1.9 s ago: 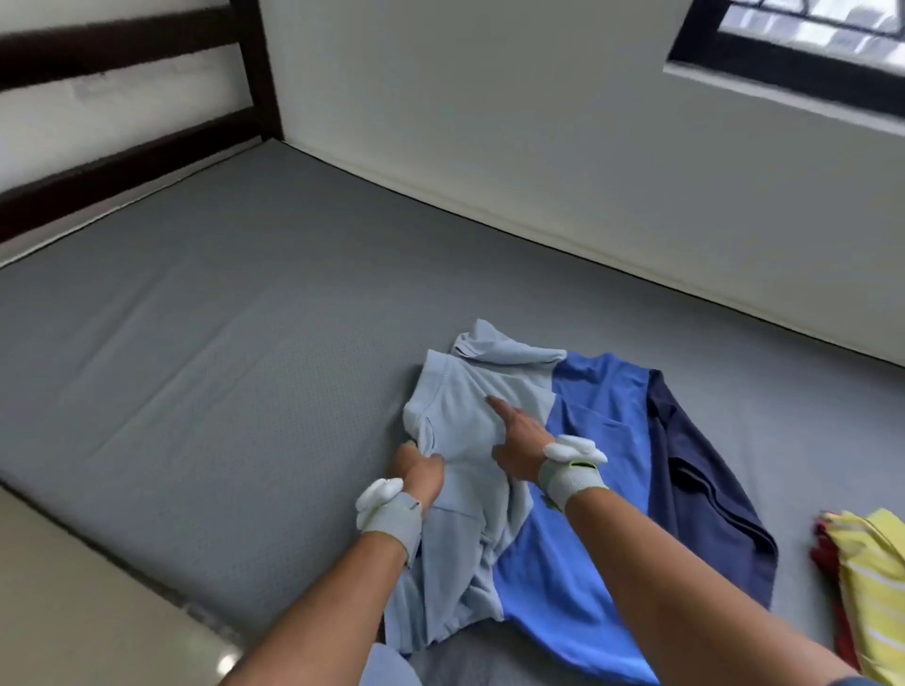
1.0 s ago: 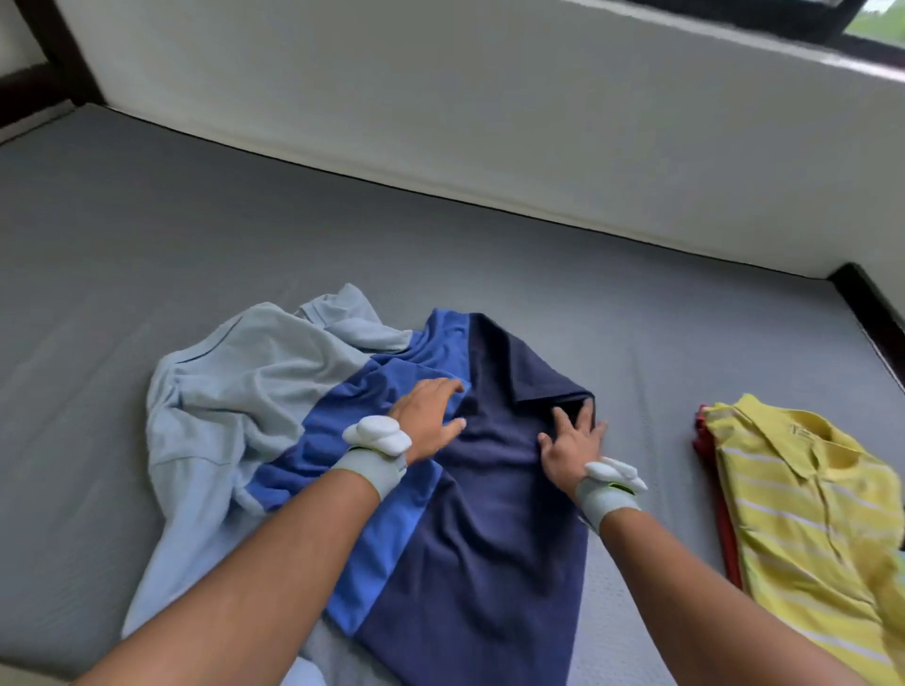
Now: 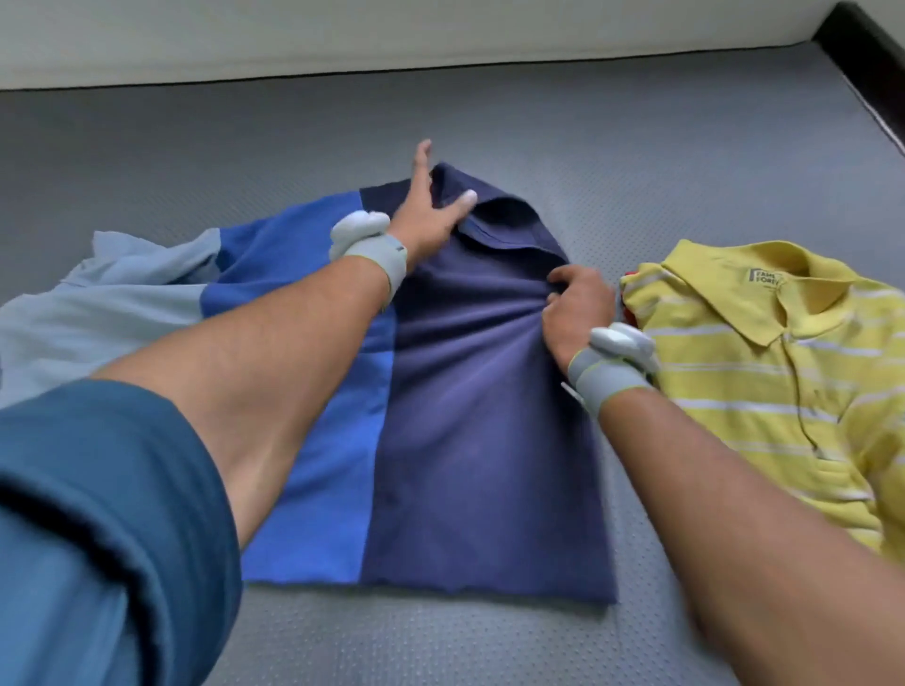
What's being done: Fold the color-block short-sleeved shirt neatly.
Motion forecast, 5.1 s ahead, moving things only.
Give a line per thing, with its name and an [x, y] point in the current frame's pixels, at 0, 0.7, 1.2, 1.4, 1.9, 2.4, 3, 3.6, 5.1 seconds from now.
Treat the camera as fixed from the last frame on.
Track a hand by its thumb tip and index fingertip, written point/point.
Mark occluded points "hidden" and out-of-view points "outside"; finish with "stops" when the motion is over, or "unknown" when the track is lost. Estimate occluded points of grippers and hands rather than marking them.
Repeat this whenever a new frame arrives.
blue color-block polo shirt: [332, 396] [303, 397] [281, 407] [296, 460] [309, 458] [246, 495] [287, 467] [309, 416] [280, 437]
left hand: [475, 203]/[445, 162] [292, 491]/[278, 407] [160, 588]/[189, 558] outside [98, 524]/[58, 489] outside [183, 320]/[163, 275] [247, 230]/[213, 199] [429, 310]/[421, 259]
right hand: [566, 297]/[554, 275] [344, 579]/[376, 474] [451, 545]/[432, 529] unknown

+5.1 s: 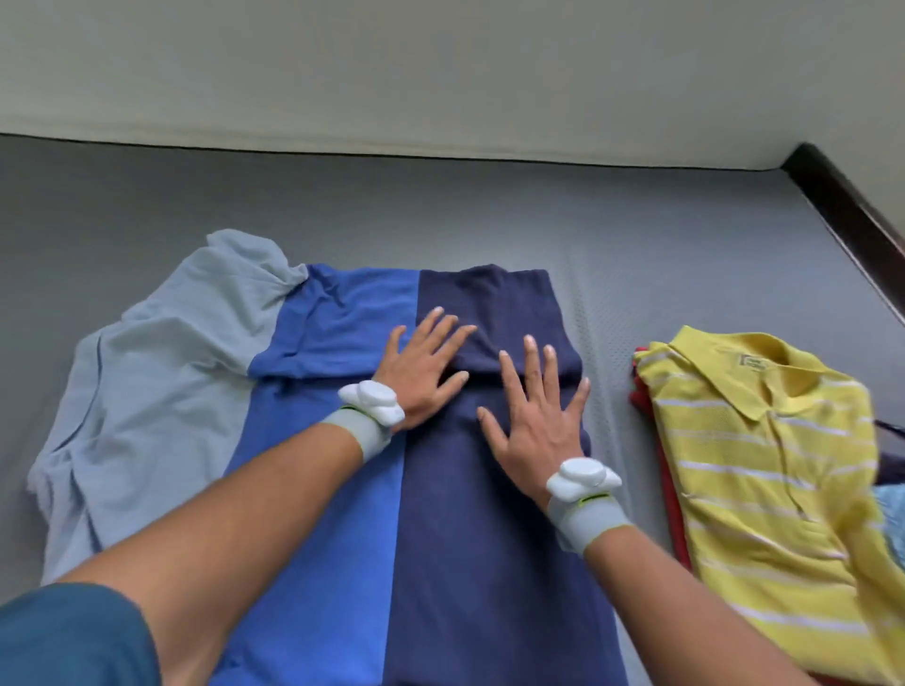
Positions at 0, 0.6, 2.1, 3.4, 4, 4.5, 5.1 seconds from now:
blue color-block polo shirt: [332, 474] [370, 414] [381, 445] [377, 410] [389, 412] [379, 406] [373, 414]
left hand: [474, 369]/[466, 324] [571, 357]/[568, 334] [106, 670]/[151, 632] [54, 519]/[74, 519] [135, 485]/[105, 469] [113, 441]/[113, 426] [148, 425]/[112, 438]
right hand: [486, 423]/[508, 367] [628, 427]/[611, 382] [594, 595]/[575, 581] [359, 563]/[346, 560] [221, 479]/[270, 441] [249, 445]/[236, 439] [283, 520]/[242, 539]

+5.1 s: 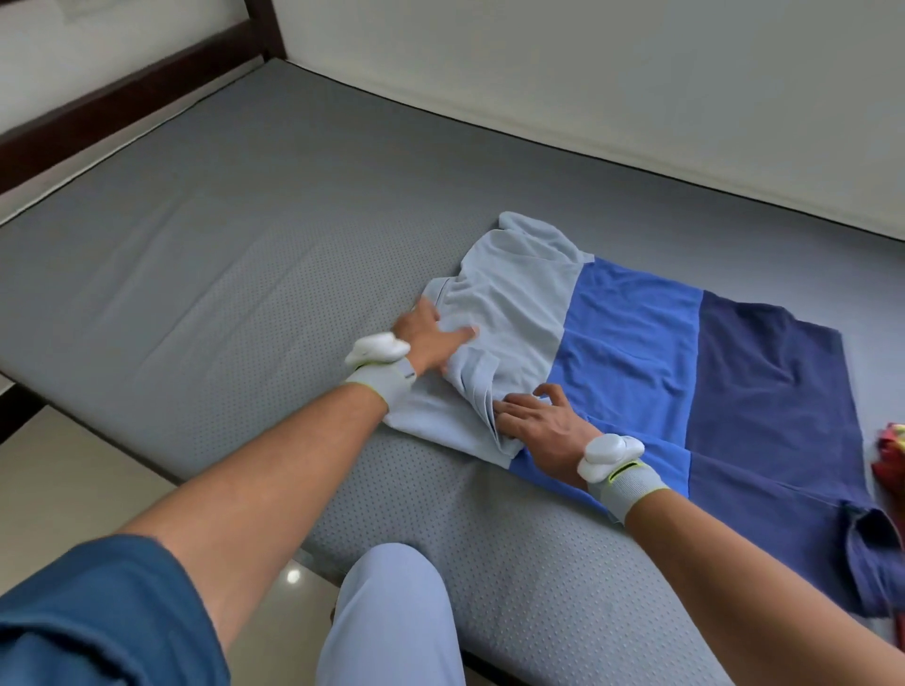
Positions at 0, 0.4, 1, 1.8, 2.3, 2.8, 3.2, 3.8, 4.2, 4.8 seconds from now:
blue color-block polo shirt: [622, 382] [626, 381] [623, 388] [616, 388] [584, 397] [601, 433] [595, 445] [586, 450] [580, 467] [596, 480]
left hand: [479, 326]/[440, 327] [484, 327]/[469, 339] [429, 380]/[430, 345] [525, 453]/[567, 443] [428, 441]/[474, 402] [444, 469]/[460, 469] [587, 350]/[605, 307] [566, 329]/[570, 308] [502, 329]/[502, 324] [426, 357]/[451, 348]
right hand: [537, 432]/[504, 433] [550, 418]/[528, 409] [568, 453]/[557, 407] [821, 551]/[793, 507] [741, 600]/[721, 562] [779, 665]/[817, 625] [725, 394]/[720, 352] [728, 378]/[720, 353] [758, 481]/[743, 486] [542, 424]/[542, 385]

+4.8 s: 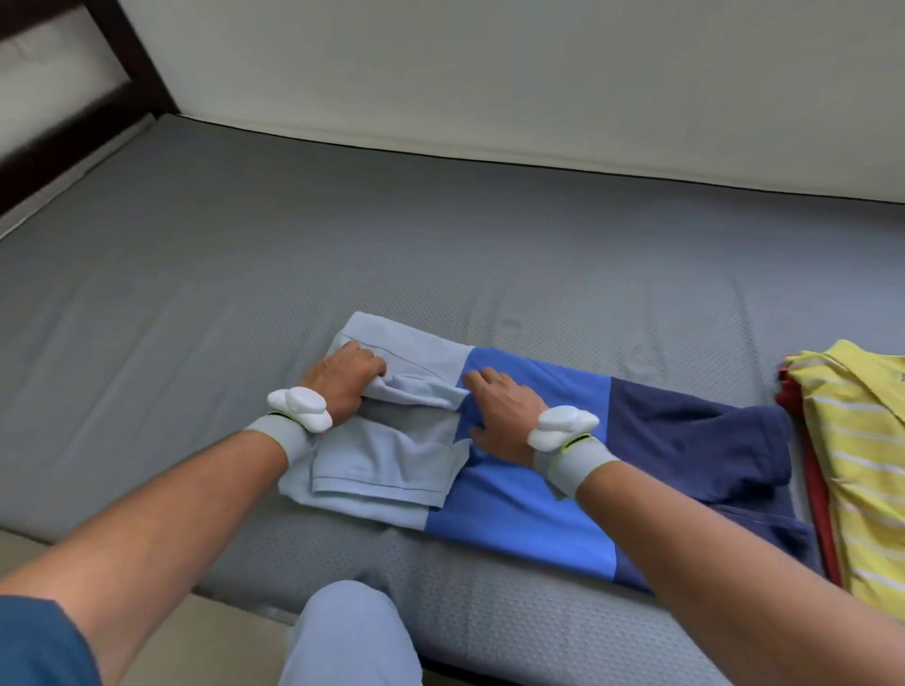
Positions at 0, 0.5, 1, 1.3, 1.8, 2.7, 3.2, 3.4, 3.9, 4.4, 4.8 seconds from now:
blue color-block polo shirt: [537, 467] [526, 448] [522, 462] [526, 468] [521, 453] [537, 445] [533, 441] [535, 448] [621, 459] [684, 497] [578, 479]
left hand: [354, 385]/[378, 371] [343, 423]/[371, 359] [329, 432]/[341, 417] [349, 356]/[352, 342] [363, 401]/[358, 380] [400, 420]/[389, 376] [362, 400]/[326, 400] [370, 387]/[364, 393] [633, 390]/[621, 375] [648, 445]/[637, 386] [512, 461]/[484, 447]
right hand: [474, 426]/[469, 389] [413, 431]/[400, 415] [434, 431]/[421, 425] [448, 383]/[451, 374] [414, 422]/[414, 399] [420, 459]/[423, 405] [339, 457]/[396, 362] [330, 451]/[388, 356] [567, 392]/[576, 376] [732, 512]/[740, 517] [643, 457]/[645, 454]

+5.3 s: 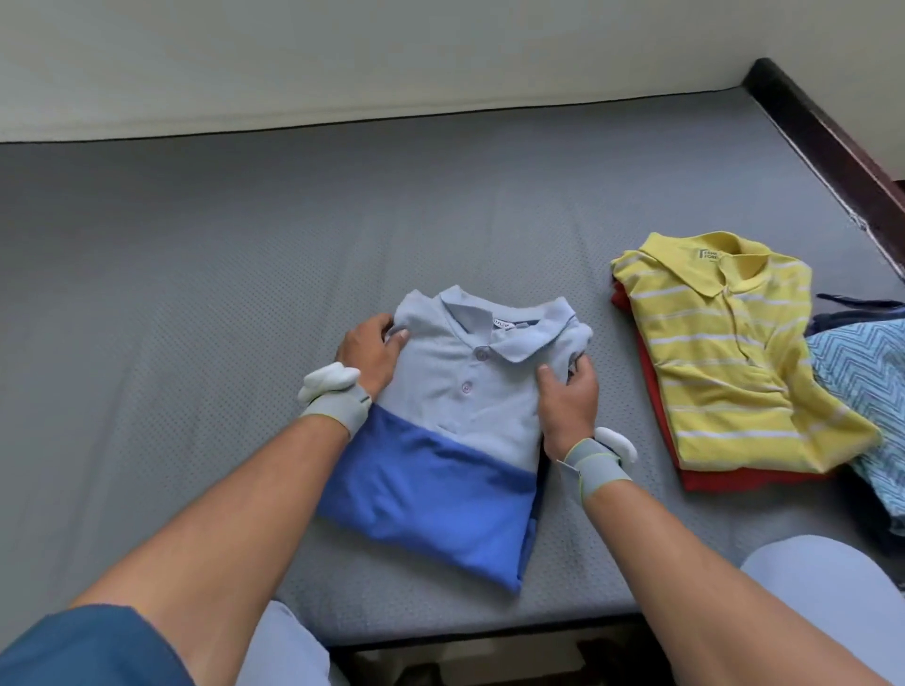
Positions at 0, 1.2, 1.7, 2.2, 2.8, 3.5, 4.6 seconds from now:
blue color-block polo shirt: [452, 431] [455, 429] [451, 427] [656, 333] [710, 351] [583, 393] [623, 409]
stack of folded yellow striped and red shirts: [728, 361] [728, 361] [728, 361] [728, 361] [728, 361] [692, 327] [697, 319]
left hand: [402, 341]/[391, 339] [411, 396]/[387, 382] [423, 398]/[417, 340] [625, 318]/[606, 235] [712, 359]/[676, 369] [581, 400]/[502, 357] [653, 391]/[578, 393]
right hand: [535, 372]/[550, 353] [503, 421]/[524, 424] [510, 424]/[522, 362] [757, 319]/[755, 242] [697, 389]/[739, 317] [624, 398]/[639, 360] [681, 401]/[713, 347]

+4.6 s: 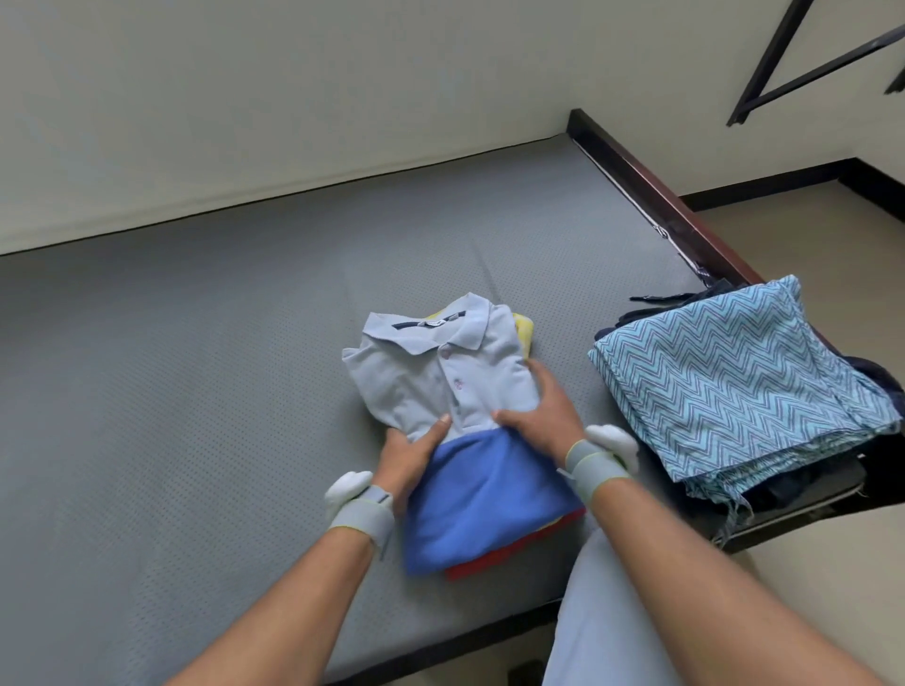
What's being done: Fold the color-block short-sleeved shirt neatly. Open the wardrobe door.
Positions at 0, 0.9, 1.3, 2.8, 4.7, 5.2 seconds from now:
blue color-block polo shirt: [467, 431] [501, 429] [501, 429] hidden hidden hidden
stack of folded yellow striped and red shirts: [520, 339] [541, 325] [541, 325] hidden hidden hidden
left hand: [464, 413]/[429, 425] [494, 433]/[490, 383] [494, 433]/[491, 379] unknown
right hand: [502, 416]/[529, 362] [492, 439]/[502, 375] [486, 442]/[501, 375] unknown

